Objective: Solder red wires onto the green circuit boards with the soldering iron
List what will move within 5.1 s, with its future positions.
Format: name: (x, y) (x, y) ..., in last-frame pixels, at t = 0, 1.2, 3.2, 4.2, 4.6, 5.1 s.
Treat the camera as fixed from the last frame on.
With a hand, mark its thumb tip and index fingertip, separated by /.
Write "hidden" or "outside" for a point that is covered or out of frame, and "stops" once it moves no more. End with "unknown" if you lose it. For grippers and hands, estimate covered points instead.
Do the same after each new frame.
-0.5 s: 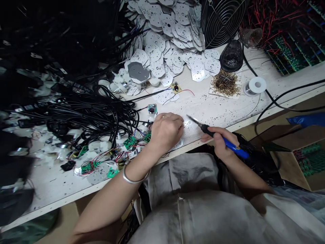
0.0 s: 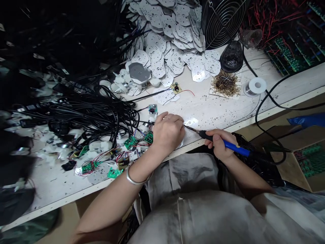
blue soldering iron: (217, 140) (212, 132) (205, 136) (260, 118) stops
round grey motor with wires: hidden hidden hidden (121, 81) (147, 94) (170, 105)
left hand: (181, 124)/(182, 128) (181, 125)/(182, 127) (11, 174)/(7, 180) (107, 86)/(107, 82) (166, 108)/(168, 109) (181, 121)/(182, 122)
right hand: (213, 134)/(205, 133) (206, 135)/(206, 125) (199, 137)/(199, 129) (258, 109)/(253, 105) (257, 111)/(251, 108) (255, 112)/(250, 108)

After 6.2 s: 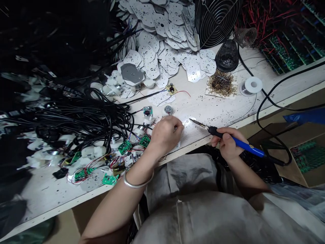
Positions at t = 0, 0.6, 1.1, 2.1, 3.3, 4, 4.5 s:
blue soldering iron: (226, 137) (220, 143) (220, 144) (222, 142) (224, 136) (225, 129) (201, 80)
left hand: (180, 126)/(181, 130) (178, 127)/(180, 130) (178, 127)/(180, 131) (181, 127)/(182, 131) (181, 128)/(182, 131) (157, 108)/(163, 109) (165, 89)/(165, 93)
right hand: (224, 133)/(216, 130) (213, 141)/(206, 139) (213, 142)/(207, 139) (216, 138)/(211, 135) (220, 134)/(216, 128) (222, 131)/(222, 122) (200, 83)/(190, 76)

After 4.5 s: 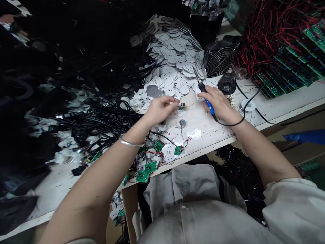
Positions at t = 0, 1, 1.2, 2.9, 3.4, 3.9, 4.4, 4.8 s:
blue soldering iron: (206, 99) (200, 115) (198, 114) (219, 145) (219, 144) (205, 136) stops
small yellow board with red wire and black cable: (182, 105) (174, 136) hidden hidden hidden hidden (178, 136) (179, 135)
left hand: (180, 105)/(179, 107) (182, 132)/(183, 135) (183, 131)/(184, 132) (186, 132)/(189, 136) (186, 133)/(188, 136) (186, 131)/(188, 131) (177, 140)/(181, 137) (179, 144)/(178, 145)
right hand: (205, 101)/(198, 96) (201, 125)/(193, 116) (200, 123)/(190, 116) (213, 140)/(207, 141) (215, 136)/(209, 139) (200, 141)/(198, 130) stops

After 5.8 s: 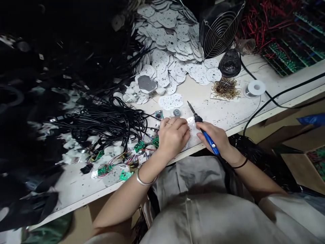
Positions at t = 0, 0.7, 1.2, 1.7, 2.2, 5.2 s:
blue soldering iron: (203, 129) (224, 133) (222, 135) (221, 138) (219, 139) (207, 133)
right hand: (198, 134)/(194, 124) (222, 125)/(213, 128) (216, 128)/(209, 130) (215, 133)/(208, 133) (214, 136)/(207, 135) (203, 138)/(200, 129)

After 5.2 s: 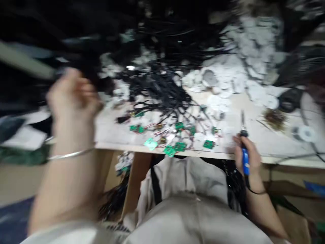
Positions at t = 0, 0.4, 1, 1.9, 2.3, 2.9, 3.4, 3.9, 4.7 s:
blue soldering iron: (244, 146) (257, 141) (301, 145) (278, 159) (268, 161) (262, 158) (261, 156) (268, 159) (283, 159)
white and metal motor with wires: hidden (206, 96) (234, 118) stops
right hand: (235, 148)/(240, 139) (250, 147)/(259, 136) (303, 138)/(294, 132) (283, 154)/(270, 150) (266, 155)/(258, 151) (257, 151)/(250, 148) (255, 148)/(247, 145) (267, 153)/(256, 149) (286, 155)/(277, 148)

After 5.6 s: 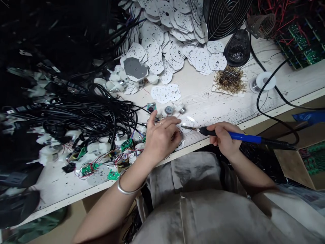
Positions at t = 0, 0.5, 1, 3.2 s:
left hand: (178, 131)/(178, 136) (178, 131)/(177, 136) (177, 131)/(178, 136) (39, 170)/(42, 162)
right hand: (215, 125)/(207, 129) (211, 127)/(203, 131) (212, 128)/(204, 131) (183, 78)/(187, 77)

